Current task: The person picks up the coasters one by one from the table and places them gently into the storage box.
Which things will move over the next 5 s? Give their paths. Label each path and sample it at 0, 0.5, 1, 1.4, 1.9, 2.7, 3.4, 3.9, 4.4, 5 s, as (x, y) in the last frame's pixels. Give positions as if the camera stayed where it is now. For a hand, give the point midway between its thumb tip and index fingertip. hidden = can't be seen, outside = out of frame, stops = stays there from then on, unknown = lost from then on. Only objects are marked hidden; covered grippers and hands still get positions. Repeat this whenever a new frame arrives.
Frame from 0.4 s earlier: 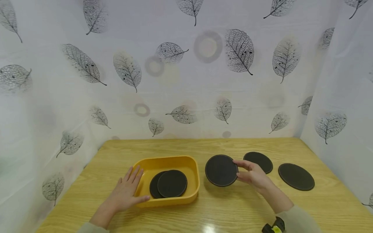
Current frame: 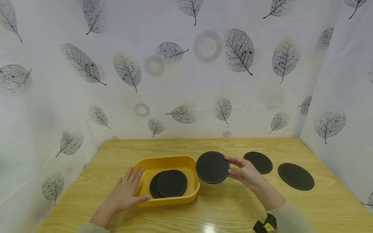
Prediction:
round black coaster: (213, 167) (196, 165) (179, 167) (173, 168) (171, 172) (165, 179) stops
right hand: (225, 165) (207, 162) (190, 163) (183, 164) (180, 165) (183, 164) (207, 158) (232, 155) (253, 155) (257, 146)

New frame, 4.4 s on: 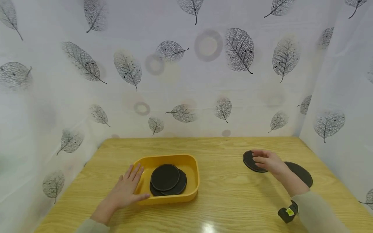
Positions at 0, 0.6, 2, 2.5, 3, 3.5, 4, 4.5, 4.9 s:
round black coaster: (256, 162) (256, 162) (257, 161) (256, 161) (250, 169) (247, 174) (248, 172) (246, 173) (241, 171)
right hand: (252, 154) (257, 145) (258, 156) (257, 160) (252, 168) (249, 173) (250, 169) (251, 167) (249, 164)

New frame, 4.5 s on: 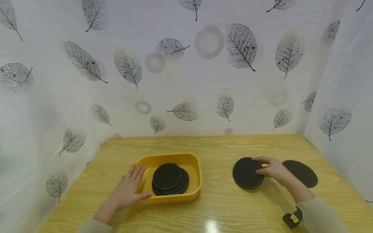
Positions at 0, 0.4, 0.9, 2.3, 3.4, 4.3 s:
round black coaster: (248, 173) (244, 170) (230, 166) (181, 166) (164, 176) (164, 176)
right hand: (254, 166) (252, 163) (239, 161) (189, 159) (184, 161) (211, 158)

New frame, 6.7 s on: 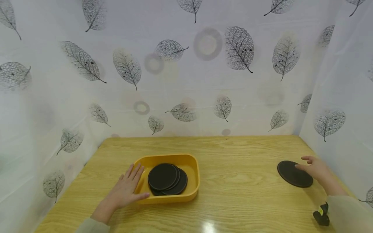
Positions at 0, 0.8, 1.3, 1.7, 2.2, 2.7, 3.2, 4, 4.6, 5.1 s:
round black coaster: (295, 174) (295, 174) (291, 177) (286, 180) (286, 179) (283, 179) (260, 169) (199, 161) (174, 164) (170, 168)
right hand: (299, 161) (294, 170) (292, 173) (289, 175) (289, 172) (292, 171) (267, 164) (208, 156) (183, 158) (178, 161)

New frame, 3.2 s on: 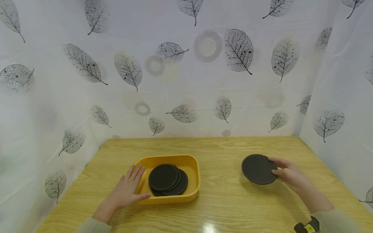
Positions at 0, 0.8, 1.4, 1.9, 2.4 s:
round black coaster: (259, 169) (199, 162) (174, 164) (170, 168) (168, 169)
right hand: (267, 165) (208, 156) (183, 159) (178, 161) (175, 162)

